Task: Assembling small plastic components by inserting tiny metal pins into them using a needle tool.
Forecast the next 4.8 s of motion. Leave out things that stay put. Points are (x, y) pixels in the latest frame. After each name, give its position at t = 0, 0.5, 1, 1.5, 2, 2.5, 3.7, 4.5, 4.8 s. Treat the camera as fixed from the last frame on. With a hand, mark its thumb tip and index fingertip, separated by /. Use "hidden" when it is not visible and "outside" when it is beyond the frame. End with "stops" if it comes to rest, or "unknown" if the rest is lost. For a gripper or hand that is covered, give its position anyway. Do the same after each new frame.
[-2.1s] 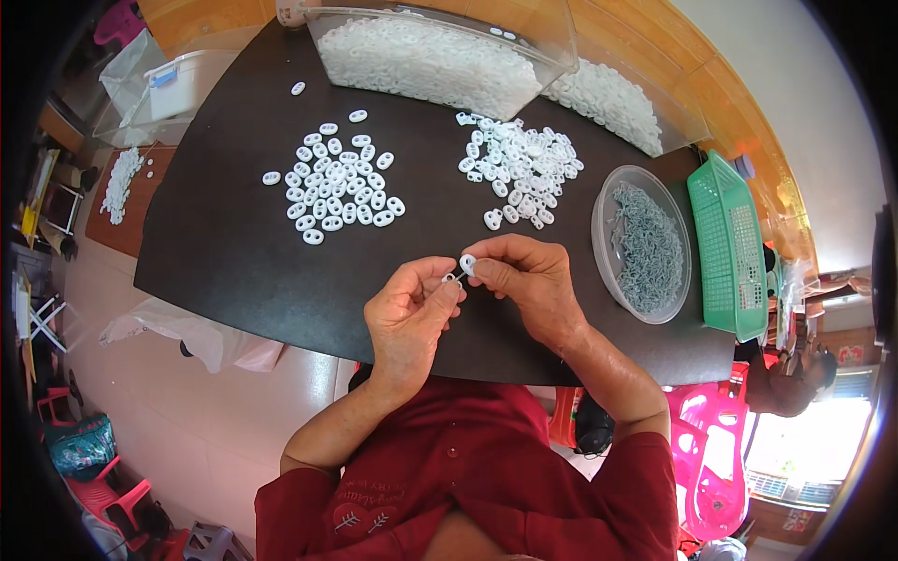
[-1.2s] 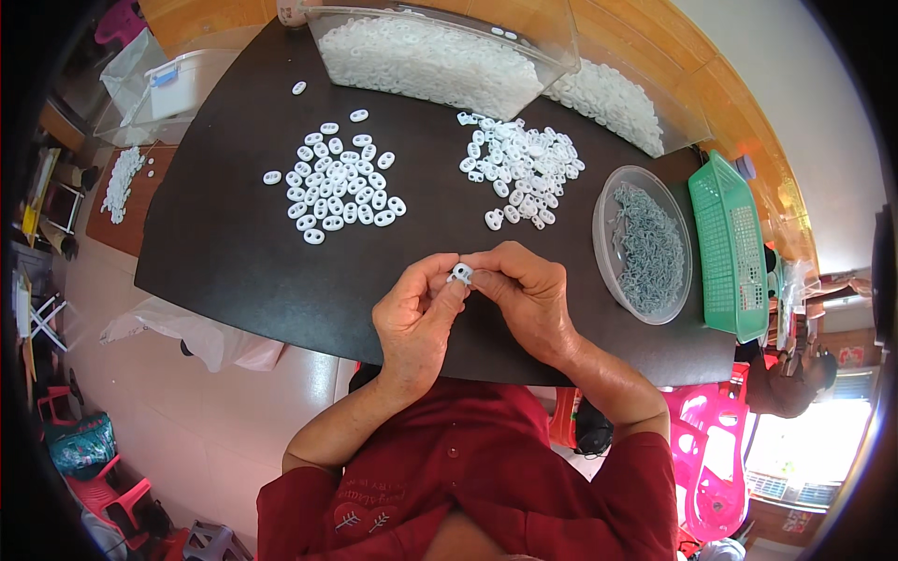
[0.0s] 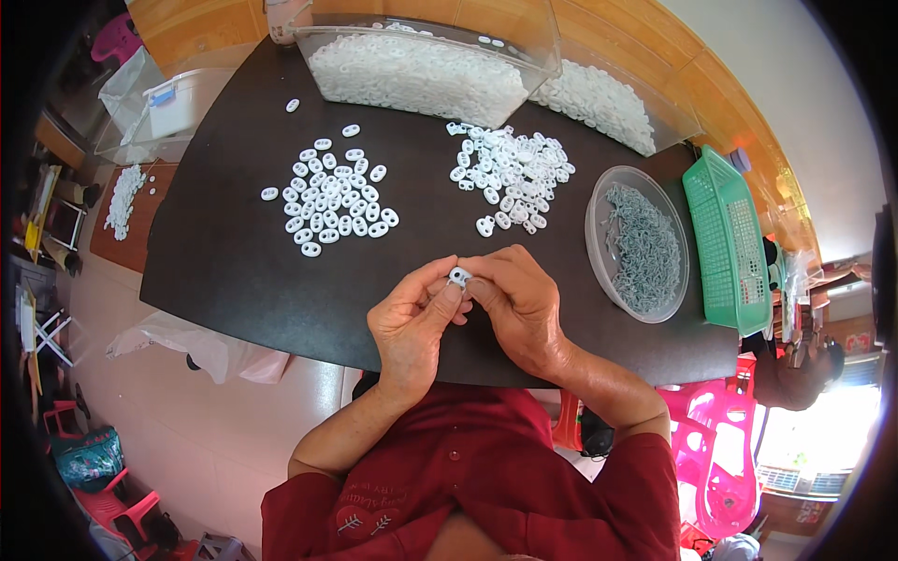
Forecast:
white oval two-hole plastic shell: (460, 276) (463, 277) (462, 284) (459, 290) (452, 292) (453, 295) (455, 307) (462, 300) (495, 265)
white plastic plunger insert: (456, 285) (461, 288) (462, 295) (458, 301) (454, 302) (455, 306) (455, 315) hidden hidden
left hand: (453, 288)/(453, 261) (450, 285)/(453, 259) (452, 297)/(454, 269) (448, 303)/(448, 276) (442, 304)/(444, 280) (445, 308)/(445, 277) (448, 317)/(447, 292) (454, 307)/(454, 276) (458, 300)/(459, 273)
right hand: (475, 284)/(468, 264) (469, 295)/(467, 266) (465, 307)/(466, 277) (467, 304)/(466, 276) (460, 307)/(461, 276) (458, 314)/(461, 278) (460, 316)/(464, 290) (479, 304)/(477, 283) (503, 269)/(505, 249)

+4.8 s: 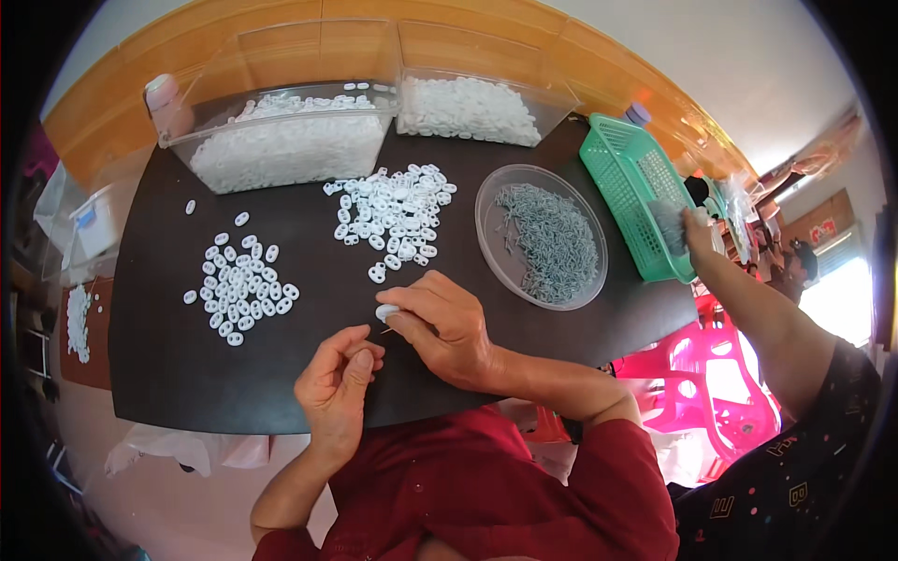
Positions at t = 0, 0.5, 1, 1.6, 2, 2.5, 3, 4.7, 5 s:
white oval two-hole plastic shell: (387, 311) (516, 79) hidden hidden hidden hidden hidden hidden hidden
white plastic plunger insert: hidden hidden hidden (373, 273) (370, 281) (376, 289) (382, 297) hidden hidden
left hand: (366, 352)/(362, 327) (364, 338)/(364, 322) (358, 285)/(363, 269) (368, 279)/(370, 261) (367, 287)/(364, 277) (368, 284)/(370, 267) (367, 284)/(376, 269) (381, 291)/(385, 286) (371, 296)/(372, 284)
right hand: (398, 312)/(391, 295) (509, 77)/(514, 71) (439, 93)/(435, 83) (450, 236)/(451, 233) (452, 260)/(451, 258) (453, 266)/(449, 258) (414, 287)/(410, 279) (432, 266)/(434, 263) (512, 236)/(512, 230)

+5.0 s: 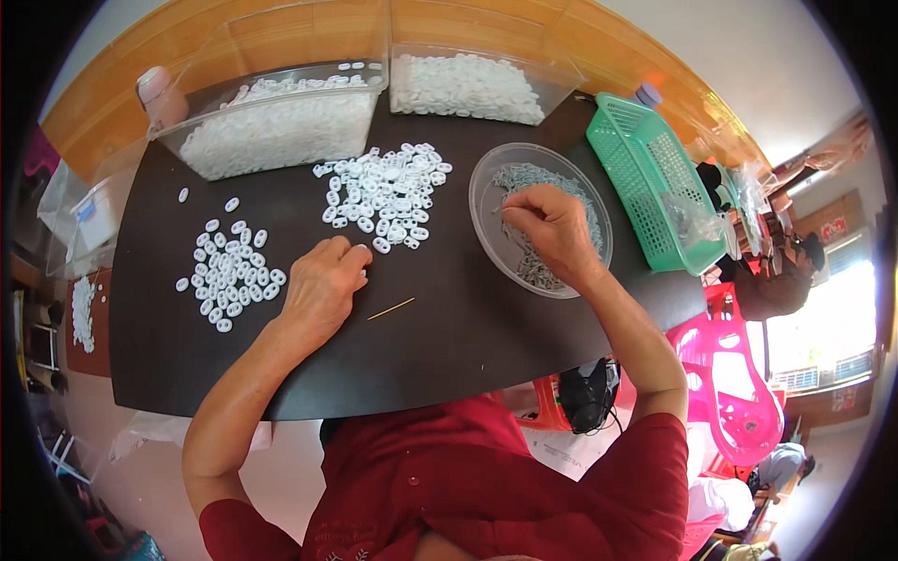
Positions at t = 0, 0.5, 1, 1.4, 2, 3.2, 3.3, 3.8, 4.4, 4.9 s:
white plastic plunger insert: hidden (379, 314) (392, 321) (412, 314) (420, 320) (401, 326) (392, 326) (378, 329) (378, 329) (368, 327)
tiny metal spring pin: hidden hidden hidden hidden hidden (464, 278) (418, 314) (387, 327) (387, 328) (379, 324)
left hand: (361, 277)/(361, 266) (383, 316)/(377, 311) (398, 325)/(394, 318) (419, 317)/(415, 313) (424, 322)/(418, 318) (397, 324)/(401, 321) (389, 325)/(395, 320) (375, 329)/(382, 324) (378, 330)/(384, 327) (370, 329)/(374, 321)
right hand: (509, 215)/(510, 209) (515, 232)/(517, 230) (510, 230)/(513, 228) (526, 221)/(525, 217) (511, 231)/(510, 232) (479, 273)/(475, 265) (433, 309)/(423, 298) (398, 329)/(392, 320) (398, 332)/(391, 321) (387, 328)/(381, 318)

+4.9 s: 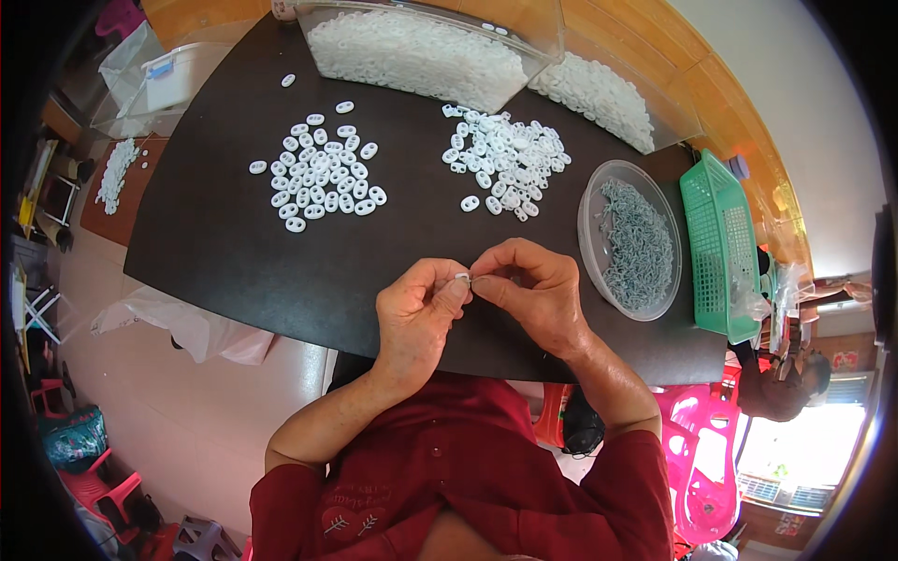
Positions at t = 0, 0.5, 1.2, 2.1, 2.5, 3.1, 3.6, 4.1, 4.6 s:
white oval two-hole plastic shell: (470, 203) (470, 203) (470, 203) (470, 203) (470, 203) (462, 219) (450, 258) (458, 257) (457, 262)
white plastic plunger insert: (462, 279) (456, 278) (452, 277) (443, 265) (433, 259) (428, 256) (423, 252) (427, 258) hidden
tiny metal spring pin: (471, 280) (465, 280) hidden hidden (445, 258) (440, 253) (436, 249) (440, 255) (445, 271)
left hand: (465, 282)/(468, 276) (456, 279)/(461, 270) (453, 283)/(455, 277) (443, 269)/(450, 261) (429, 261)/(437, 253) unknown
right hand: (478, 287)/(476, 275) (472, 285)/(471, 273) (465, 280)/(467, 279) (458, 261)/(460, 266) (480, 230)/(480, 225) (472, 221)/(470, 211) (460, 251)/(451, 246) (465, 258)/(455, 244) (467, 264)/(457, 246)

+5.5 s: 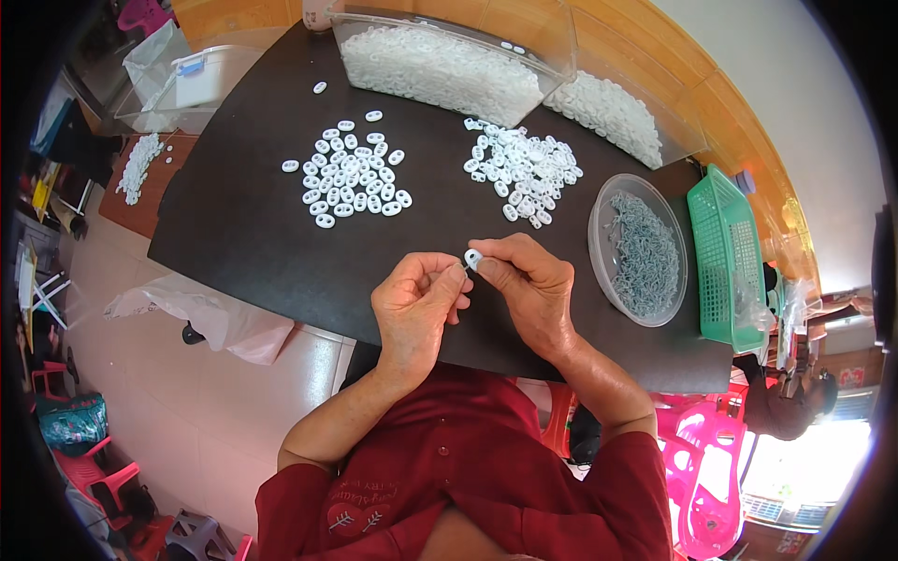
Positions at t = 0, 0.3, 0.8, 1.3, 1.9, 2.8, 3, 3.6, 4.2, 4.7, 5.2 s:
white oval two-hole plastic shell: (473, 259) (470, 262) (461, 268) (466, 268) (465, 270) (471, 271) (471, 274) (469, 283) (466, 282) (465, 286) (462, 301)
white plastic plunger insert: hidden hidden (454, 276) (464, 279) (460, 278) (470, 282) (468, 285) (469, 293) (466, 294) (464, 296) (461, 310)
left hand: (457, 267)/(459, 265) (457, 269)/(460, 266) (454, 277)/(457, 255) (458, 281)/(460, 250) (458, 279)/(461, 251) (460, 280)/(466, 256) (461, 282)/(466, 260) (460, 286)/(462, 271) (455, 291)/(462, 267) (455, 294)/(463, 266) (451, 307)/(457, 284)
right hand: (483, 265)/(476, 247) (484, 266)/(475, 248) (479, 268)/(468, 254) (481, 269)/(475, 259) (475, 282)/(471, 263) (474, 291)/(480, 262) (474, 293)/(479, 266) (471, 297)/(478, 271) (468, 302)/(473, 273) (461, 303)/(470, 276) (455, 311)/(471, 285)

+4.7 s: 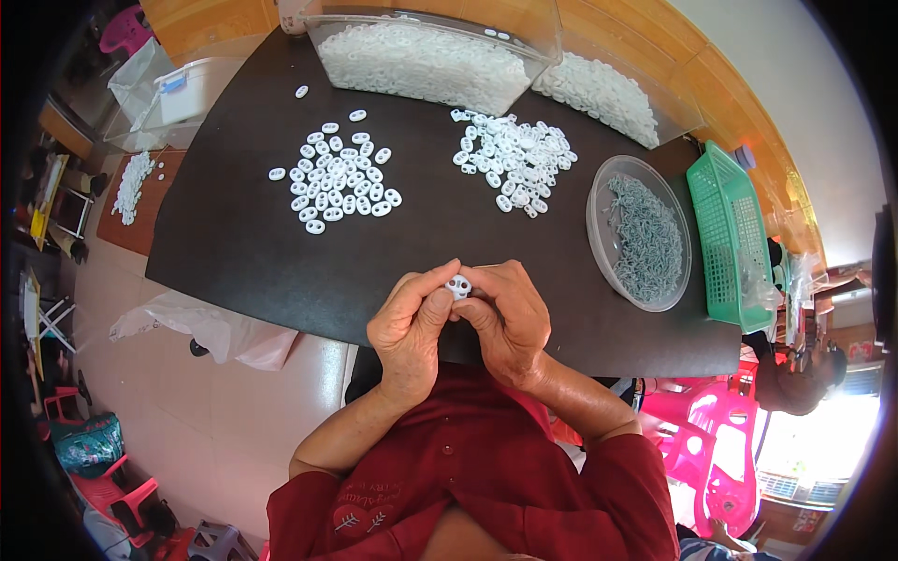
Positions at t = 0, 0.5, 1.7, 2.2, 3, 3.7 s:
white oval two-hole plastic shell: (459, 285) (457, 300) (454, 298) (506, 252) hidden hidden
left hand: (450, 293)/(456, 263) (446, 307)/(451, 282) (447, 295)/(452, 283) (460, 286)/(457, 251) (473, 132)/(465, 120) (473, 146)/(484, 135)
right hand: (457, 301)/(464, 273) (452, 310)/(465, 283) (453, 306)/(464, 284) (520, 253)/(525, 241) (589, 112)/(586, 101) (513, 160)/(496, 147)

